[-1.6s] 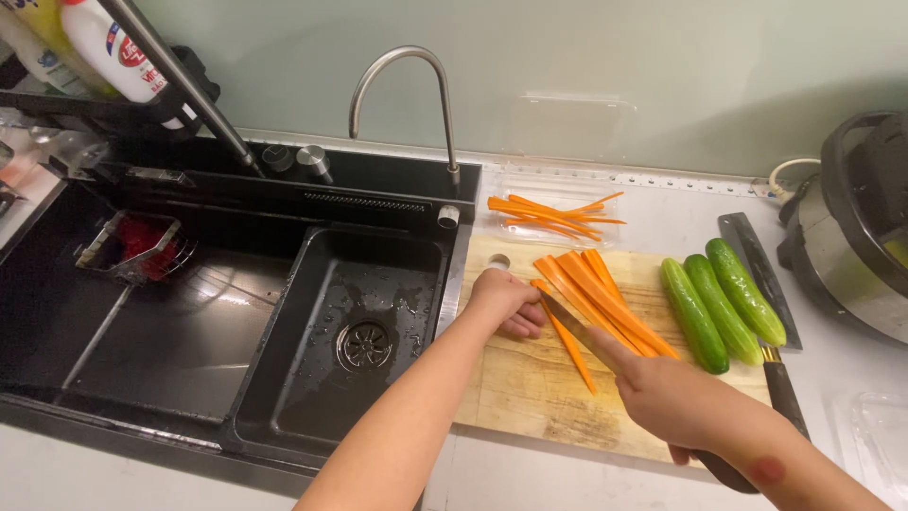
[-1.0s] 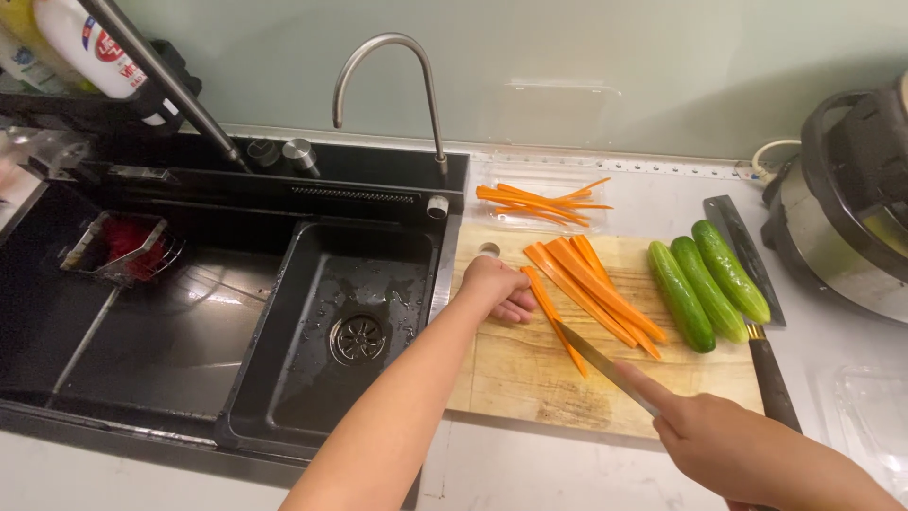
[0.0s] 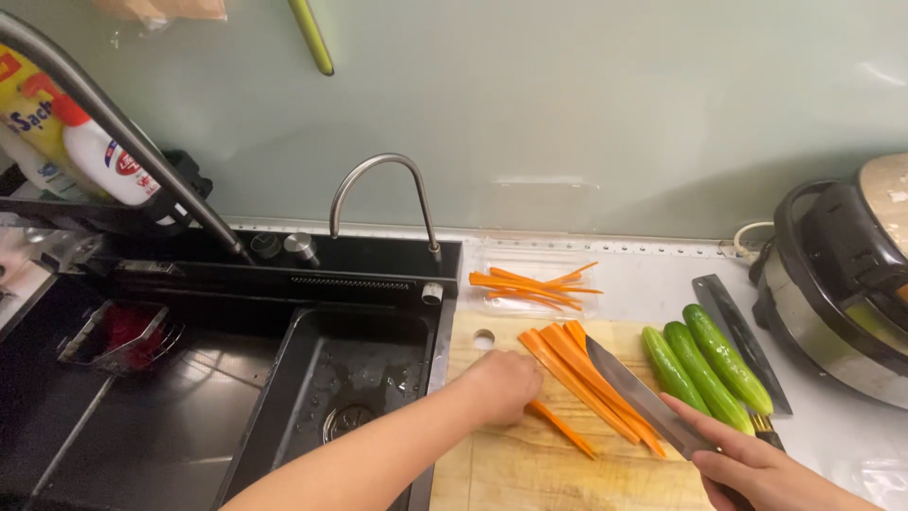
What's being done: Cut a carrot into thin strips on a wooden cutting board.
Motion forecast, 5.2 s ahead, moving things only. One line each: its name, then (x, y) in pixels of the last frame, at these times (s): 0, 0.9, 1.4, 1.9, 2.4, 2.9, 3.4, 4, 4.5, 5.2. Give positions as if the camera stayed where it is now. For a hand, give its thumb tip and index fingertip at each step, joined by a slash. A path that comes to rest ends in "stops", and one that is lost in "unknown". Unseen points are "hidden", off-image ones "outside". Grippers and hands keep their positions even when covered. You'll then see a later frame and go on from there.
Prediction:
kitchen knife with dark handle: (675, 431) (691, 405) (687, 417) (591, 424) (567, 420) (563, 420) (588, 447) outside (570, 419) (592, 442)
long carrot slice: (575, 386) (595, 392) (579, 427) (536, 417) stops
left hand: (514, 408)/(519, 390) (576, 371)/(591, 359) (546, 391)/(552, 389) (540, 442)/(513, 372) (543, 448)/(511, 375) (543, 449)/(509, 370) (544, 447)/(507, 378) (545, 447)/(508, 385) (542, 448)/(505, 373) (543, 444)/(506, 376)
right hand: (692, 464)/(669, 416) (697, 428)/(681, 389) (693, 441)/(680, 392) (584, 438)/(571, 383) (565, 434)/(551, 382) (564, 434)/(546, 385) (584, 454)/(559, 401) outside (564, 428)/(546, 378) (589, 451)/(560, 402)

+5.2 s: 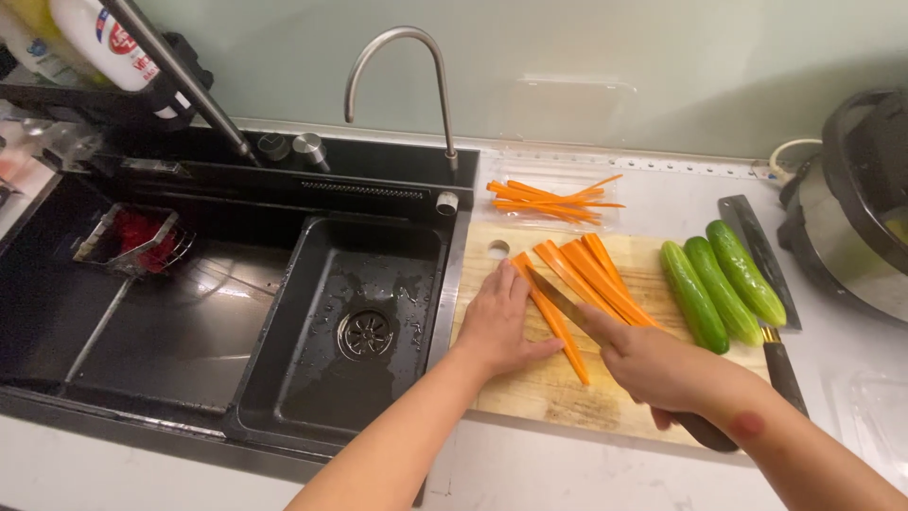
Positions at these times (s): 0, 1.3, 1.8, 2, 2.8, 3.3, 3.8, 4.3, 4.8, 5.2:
kitchen knife with dark handle: (610, 342) (586, 321) (583, 320) (614, 353) (709, 438) (584, 327) (573, 314) (618, 362) (629, 377) (681, 435)
left hand: (557, 346)/(523, 282) (557, 348)/(522, 280) (556, 347)/(523, 277) (557, 347)/(523, 280) (544, 334)/(519, 287) (505, 268)/(499, 275) (506, 270)/(499, 275) (518, 285)/(507, 286) (533, 312)/(518, 307) (534, 309)/(519, 299)
right hand: (607, 348)/(580, 305) (580, 328)/(565, 283) (583, 327)/(562, 284) (609, 355)/(582, 315) (683, 414)/(652, 360) (577, 337)/(558, 292) (579, 324)/(550, 279) (624, 368)/(591, 319) (626, 380)/(596, 329) (750, 422)/(699, 367)

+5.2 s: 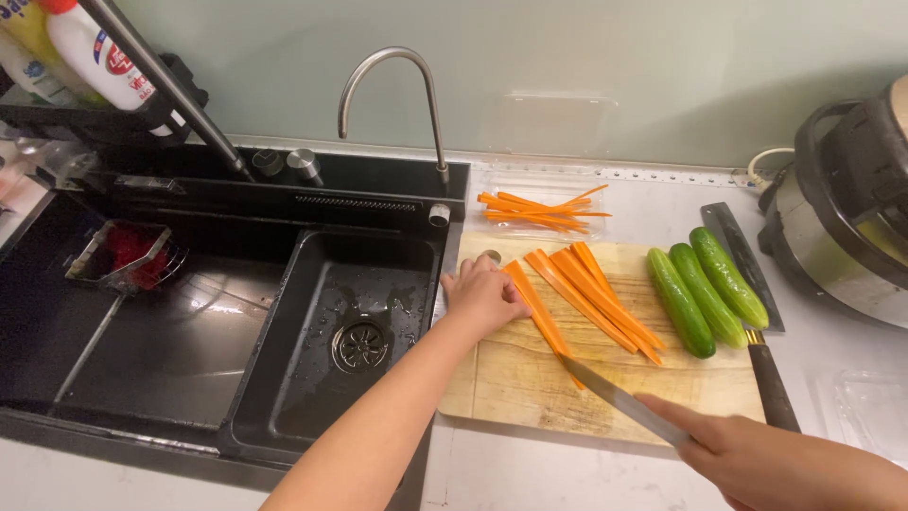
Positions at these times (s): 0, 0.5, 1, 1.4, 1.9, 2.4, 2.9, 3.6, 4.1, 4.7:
kitchen knife with dark handle: (675, 437) (703, 379) (713, 352) (698, 330) (678, 319) (671, 324) (669, 325) (662, 326) (633, 334) (593, 339)
long carrot slice: (543, 321) (548, 341) (553, 214) hidden hidden hidden hidden hidden hidden hidden
long carrot slice: (579, 298) (579, 298) (579, 298) (599, 304) (588, 320) (579, 338) (576, 370) (527, 338) (549, 337) (550, 333)
left hand: (529, 317)/(513, 307) (508, 334)/(514, 318) (519, 220)/(534, 202) (554, 273)/(559, 263) (531, 300)/(556, 286) (531, 331)/(544, 318) (520, 359)/(531, 352) (540, 318)/(542, 316) (541, 357)/(539, 302) (551, 355)/(529, 300)
right hand: (741, 422)/(691, 369) (731, 412)/(698, 366) (732, 376)/(719, 346) (702, 357)/(696, 327) (657, 330)/(668, 287) (648, 330)/(664, 283) (643, 330)/(669, 283) (643, 336)/(665, 287) (623, 335)/(625, 285) (583, 343)/(572, 294)

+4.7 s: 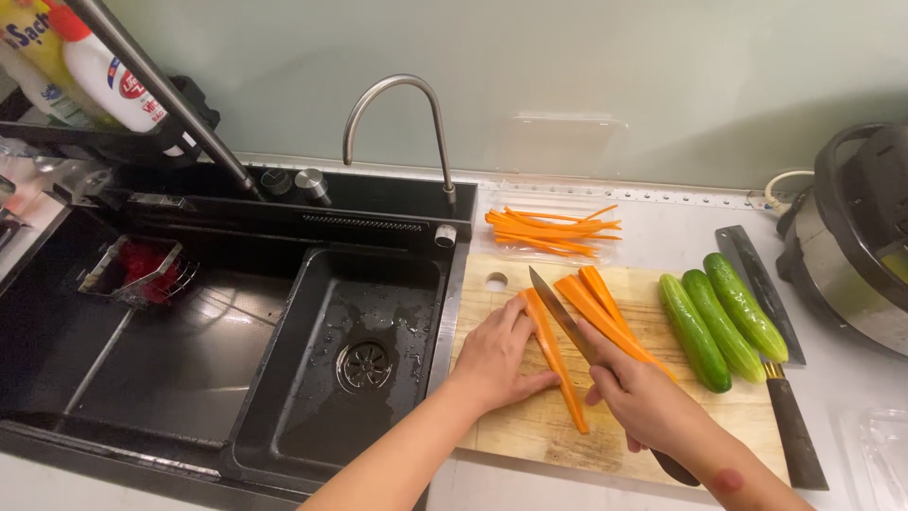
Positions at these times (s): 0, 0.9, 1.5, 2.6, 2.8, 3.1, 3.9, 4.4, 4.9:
kitchen knife with dark handle: (600, 365) (625, 404) outside (592, 357) (612, 376) (643, 426) (677, 416) (587, 356) (593, 364)
left hand: (557, 380)/(534, 323) (560, 378)/(532, 328) (559, 374)/(529, 320) (558, 378)/(534, 312) (560, 375)/(531, 317) (558, 372)/(532, 320) (531, 328)/(523, 310) (518, 297)/(508, 300) (521, 298)/(507, 299)
right hand: (590, 369)/(579, 317) (615, 397)/(592, 351) (663, 451)/(635, 391) (582, 354)/(567, 308) (598, 372)/(579, 329) (630, 426)/(606, 372) (705, 426)/(671, 366) (578, 360)/(562, 313) (583, 357)/(562, 315)

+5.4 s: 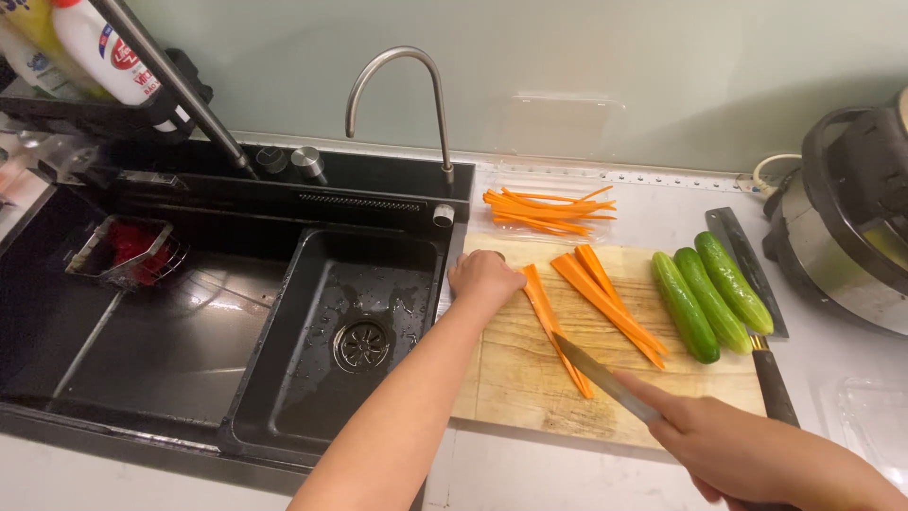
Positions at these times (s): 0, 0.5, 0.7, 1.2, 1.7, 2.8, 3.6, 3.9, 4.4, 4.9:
kitchen knife with dark handle: (653, 417) (665, 392) (606, 345) (579, 332) (610, 368) (684, 346) (684, 336) (686, 331) (685, 331) (690, 324)
long carrot slice: (555, 331) (556, 331) (557, 333) (556, 335) (557, 330) (561, 331) (537, 292) (564, 164) hidden hidden
left hand: (518, 279)/(505, 277) (520, 277)/(510, 278) (519, 281)/(510, 282) (522, 283)/(507, 280) (523, 283)/(505, 277) (506, 321)/(514, 295) (496, 291)/(501, 271) (527, 191)/(522, 180) (570, 262)/(583, 252) (583, 286)/(594, 285)
right hand: (646, 410)/(610, 358) (655, 391)/(625, 339) (597, 353)/(579, 303) (573, 332)/(556, 289) (607, 365)/(577, 319) (682, 358)/(671, 322) (689, 358)/(682, 328) (688, 351)/(681, 323) (689, 354)/(680, 322) (690, 339)/(685, 309)

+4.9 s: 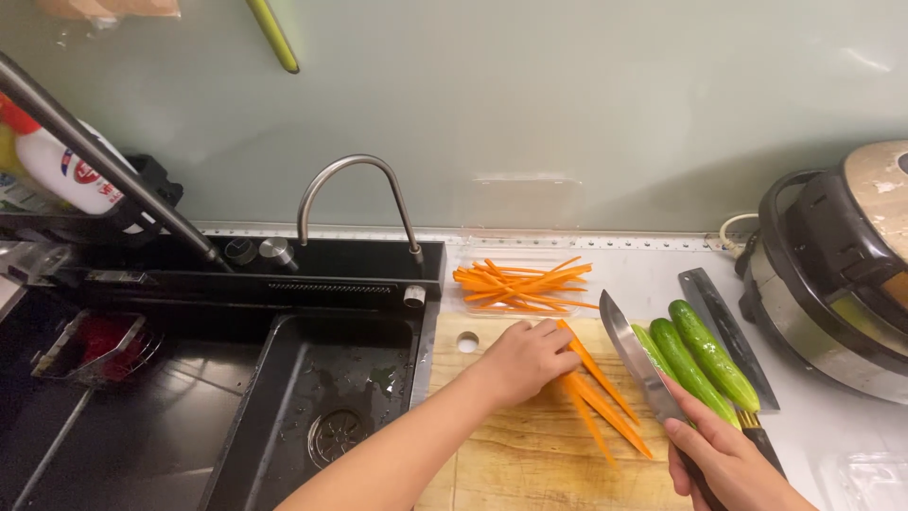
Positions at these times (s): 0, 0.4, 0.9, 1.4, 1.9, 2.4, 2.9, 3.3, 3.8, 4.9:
kitchen knife with dark handle: (664, 402) (622, 418) (578, 422) (572, 413) (624, 491) outside (577, 416) (571, 402) (637, 494) (574, 412)
long carrot slice: (582, 407) (546, 409) (544, 409) (546, 410) (545, 406) (546, 408) (545, 406) stops
left hand: (550, 366)/(561, 365) (527, 420)/(526, 369) (549, 441)/(516, 365) (550, 444)/(514, 362) (553, 441)/(512, 361) (552, 444)/(510, 365) (551, 442)/(509, 357) (550, 439)/(512, 354) (553, 440)/(509, 355) (506, 346)/(498, 353)
right hand: (664, 420)/(659, 384) (620, 437)/(612, 382) (568, 428)/(562, 375) (567, 419)/(551, 367) (626, 498)/(593, 435) outside/(628, 446) (568, 422)/(555, 367) (563, 408)/(549, 359) (638, 506)/(606, 445) (563, 417)/(550, 365)

